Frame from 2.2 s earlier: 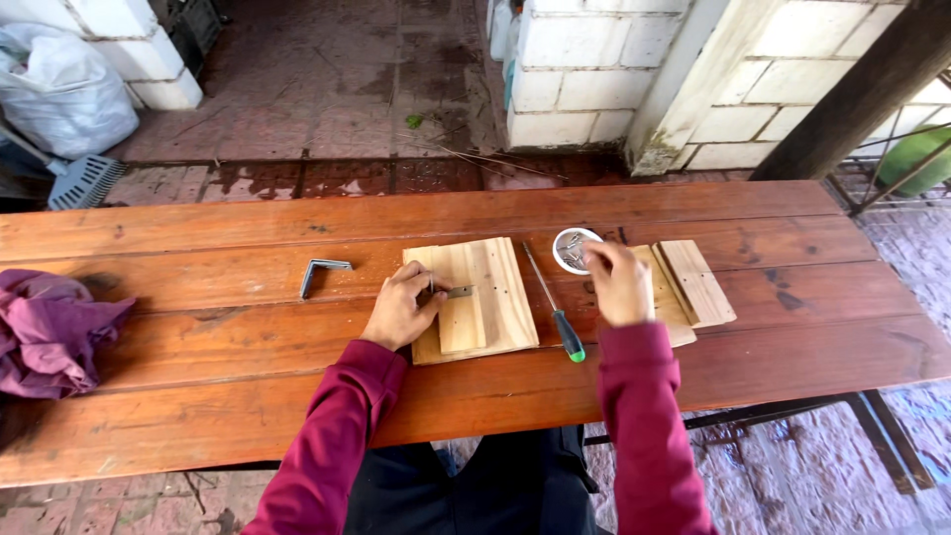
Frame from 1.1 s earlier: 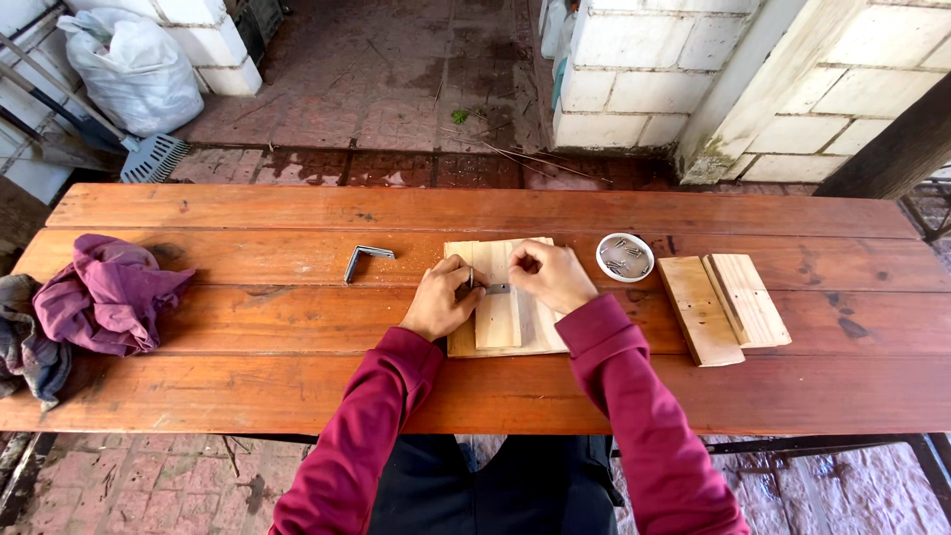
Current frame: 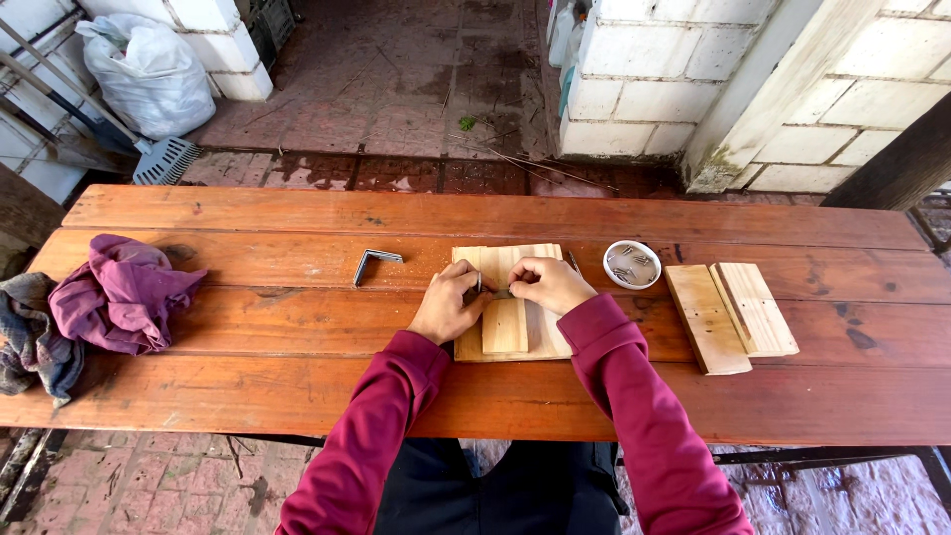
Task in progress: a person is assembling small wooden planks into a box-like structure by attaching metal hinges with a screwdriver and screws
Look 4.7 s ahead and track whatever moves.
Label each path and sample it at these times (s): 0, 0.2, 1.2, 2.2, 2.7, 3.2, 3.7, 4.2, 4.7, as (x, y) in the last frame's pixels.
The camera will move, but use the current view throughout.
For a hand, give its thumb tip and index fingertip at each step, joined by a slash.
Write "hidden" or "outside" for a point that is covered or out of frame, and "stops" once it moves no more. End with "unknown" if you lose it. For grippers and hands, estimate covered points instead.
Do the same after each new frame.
screwdriver with green and black handle: (574, 262) (574, 262) (605, 299) (529, 221) (520, 223) (527, 232) (525, 229) (520, 235) (517, 236)
left hand: (490, 297)/(495, 290) (491, 296)/(495, 290) (490, 297)/(491, 279) (518, 269)/(522, 266) (517, 271)/(519, 269) (525, 277)/(524, 275) (522, 282)/(519, 280) (519, 281)/(514, 281) (519, 286)/(513, 285)
right hand: (512, 289)/(510, 284) (516, 292)/(513, 284) (606, 322)/(618, 309) (530, 201)/(549, 153) (538, 189)/(525, 160) (524, 185)/(519, 163) (496, 184)/(538, 186) (499, 193)/(554, 201) (490, 188)/(545, 218)

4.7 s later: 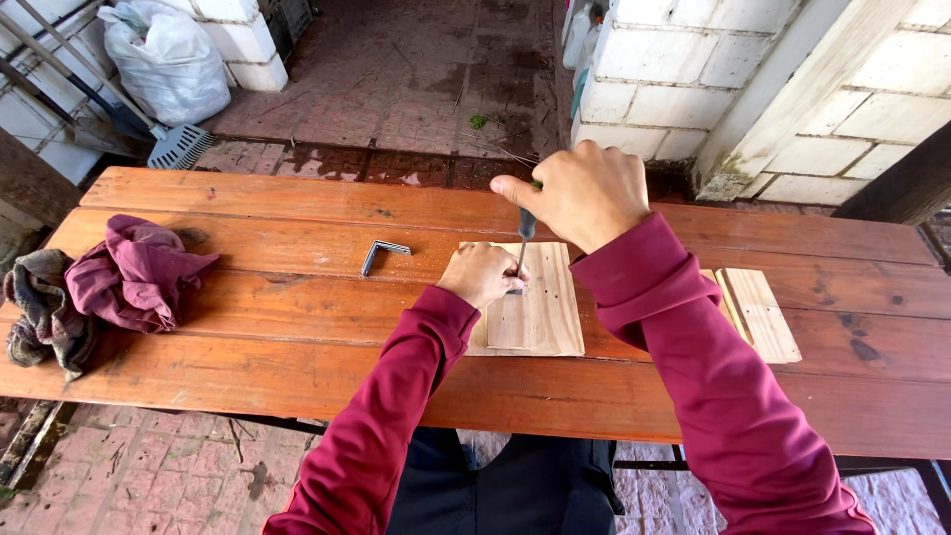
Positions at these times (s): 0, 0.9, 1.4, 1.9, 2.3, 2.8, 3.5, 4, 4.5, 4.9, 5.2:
screwdriver with green and black handle: (526, 233) (522, 229) (525, 226) (523, 224) (528, 227) (524, 219) (536, 187) (540, 224) (521, 239) stops
left hand: (525, 284)/(519, 283) (523, 277)/(514, 278) (527, 278)/(518, 277) (530, 278)/(519, 277) (526, 281)/(514, 272) (535, 280)/(525, 274) (532, 287)/(524, 281) (505, 291)/(507, 272) (519, 295)/(518, 284) (520, 294)/(522, 284) (520, 279)/(526, 280)
right hand: (502, 185)/(555, 216) (505, 194)/(535, 206) (522, 185)/(536, 191) (497, 196)/(495, 212) (525, 169)/(516, 205) (525, 153)/(506, 177) (519, 167)/(496, 148) (531, 171)/(535, 182) (506, 231)/(524, 212) (514, 233)/(519, 223) (521, 227)/(534, 211)

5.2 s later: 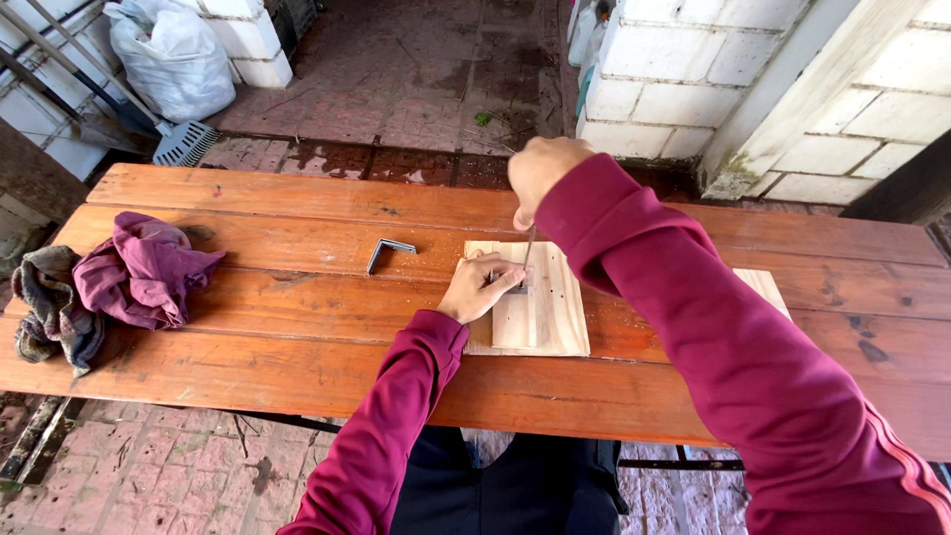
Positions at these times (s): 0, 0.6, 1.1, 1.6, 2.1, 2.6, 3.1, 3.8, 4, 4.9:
screwdriver with green and black handle: (530, 238) (533, 241) (528, 240) (525, 222) (539, 227) (529, 238) (614, 268) (506, 347) (504, 346) (527, 348)
left hand: (524, 278)/(530, 278) (529, 280)/(528, 274) (528, 282)/(525, 275) (526, 279)/(528, 272) (527, 280)/(529, 270) (520, 282)/(525, 271) (508, 297)/(513, 283) (506, 275)/(516, 272) (503, 274)/(518, 271) (507, 282)/(522, 279)
right hand: (525, 225)/(539, 209) (532, 225)/(545, 208) (529, 221)/(529, 212) (476, 194)/(492, 203) (545, 154)/(543, 191) (531, 154)/(522, 197) (624, 272)/(619, 285) (492, 376)/(517, 341) (490, 375)/(518, 335) (525, 385)/(533, 338)

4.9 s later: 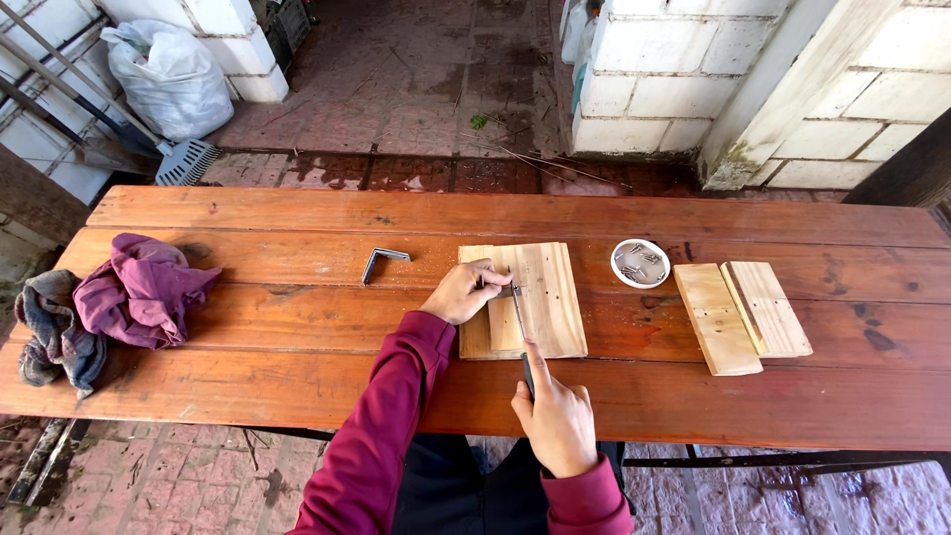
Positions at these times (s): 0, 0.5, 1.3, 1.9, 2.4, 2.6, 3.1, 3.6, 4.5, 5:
screwdriver with green and black handle: (525, 351) (507, 350) (523, 340) (535, 358) (563, 258) (515, 254) (504, 240) (493, 242) (482, 244) (502, 225)
left hand: (502, 284)/(517, 281) (496, 288)/(512, 269) (498, 270)/(488, 277) (499, 270)/(491, 277) (499, 270)/(502, 266) (517, 283)/(524, 275) stops
right hand: (525, 388)/(530, 340) (509, 383)/(521, 338) (530, 374)/(530, 331) (535, 373)/(544, 343) (639, 206)/(617, 201) (584, 190)/(553, 195) (557, 182)/(519, 196) (515, 184)/(499, 200) (518, 182)/(521, 214) (546, 179)/(532, 209)

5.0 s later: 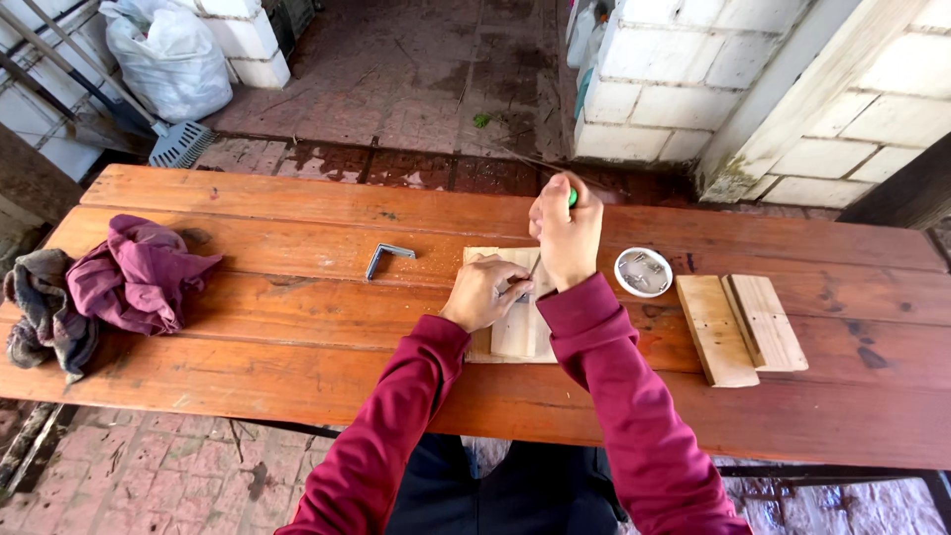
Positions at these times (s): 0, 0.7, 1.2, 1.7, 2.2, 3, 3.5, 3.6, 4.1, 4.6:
screwdriver with green and black handle: (556, 226) (660, 301) (637, 342) (623, 330) (604, 323) stops
small narrow wooden plank: (514, 309) (514, 309) (514, 309) (514, 309) (518, 304) (514, 304) (515, 301) (515, 302) (514, 287) (525, 274)
metal angle bracket: (520, 297) (511, 295) (512, 294) (511, 295) (512, 294) (510, 296) (510, 294) (511, 294) (514, 280) (516, 275)
left hand: (529, 283)/(530, 276) (495, 292)/(497, 266) (498, 298)/(500, 283) (494, 298)/(495, 281) (502, 298)/(497, 284) (497, 302)/(494, 279) (491, 307)/(495, 279) (497, 307)/(496, 284) (491, 276)/(492, 272) (508, 294)/(505, 283)
right hand: (562, 181)/(546, 210) (668, 272)/(643, 279) (618, 356)/(634, 340) (608, 326)/(620, 316) (532, 292)/(530, 290) (528, 296)/(534, 282) (542, 299)/(542, 297) (542, 299)/(543, 298) (538, 302)/(542, 279) (543, 299)/(569, 267)

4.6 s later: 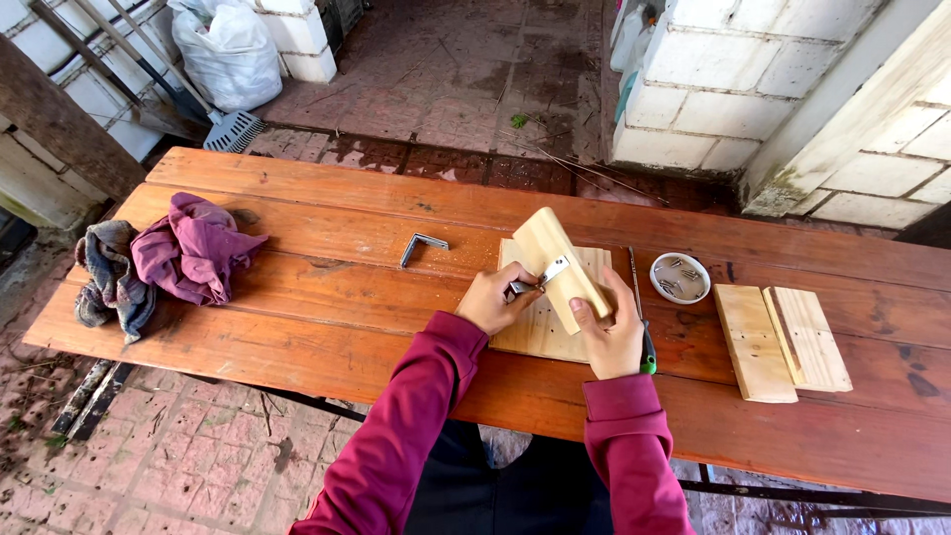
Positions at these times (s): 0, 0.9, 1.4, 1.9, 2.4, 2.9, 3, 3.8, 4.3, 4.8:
small narrow wooden plank: (562, 270) (544, 273) (554, 277) (564, 252) (559, 222) (554, 228) stops
metal angle bracket: (551, 272) (540, 272) (551, 277) (563, 253) (559, 222) (555, 228) stops
left hand: (541, 291)/(539, 280) (532, 296)/(532, 293) (531, 300)/(533, 279) (531, 306)/(518, 263) (532, 307)/(521, 260) (530, 309)/(518, 273) (530, 309)/(516, 273) (533, 311)/(512, 257) (532, 305)/(505, 251) (533, 301)/(505, 256)
right hand: (576, 298)/(605, 268) (555, 311)/(595, 275) (557, 322)/(580, 284) (580, 290)/(599, 250) (584, 243)/(586, 211) (579, 249)/(570, 221) (580, 247)/(573, 221) (550, 371)/(588, 327) (555, 364)/(591, 325) (555, 369)/(588, 334)

